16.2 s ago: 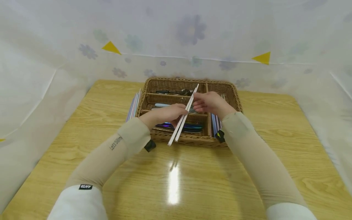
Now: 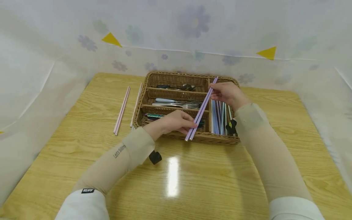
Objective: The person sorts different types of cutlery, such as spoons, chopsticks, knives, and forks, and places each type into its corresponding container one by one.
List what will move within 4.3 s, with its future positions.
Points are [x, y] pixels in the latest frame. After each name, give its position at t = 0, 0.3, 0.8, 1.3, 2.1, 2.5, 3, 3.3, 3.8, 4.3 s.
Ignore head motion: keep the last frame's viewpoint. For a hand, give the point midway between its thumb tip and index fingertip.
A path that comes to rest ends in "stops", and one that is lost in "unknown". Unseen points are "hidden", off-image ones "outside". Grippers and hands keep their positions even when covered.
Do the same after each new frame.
pair of lavender chopsticks: [202, 109] [211, 103] [228, 95] [224, 102] [219, 112] stops
pair of pale pink chopsticks: [122, 111] [122, 111] [122, 111] [122, 111] [125, 110] [126, 111] [127, 111] [128, 112] [130, 109] [122, 99]
left hand: [198, 126] [181, 109] [128, 98] [123, 107] [126, 114] [132, 111] [132, 112] [133, 110] [133, 111] [125, 101]
right hand: [212, 85] [224, 79] [238, 75] unknown

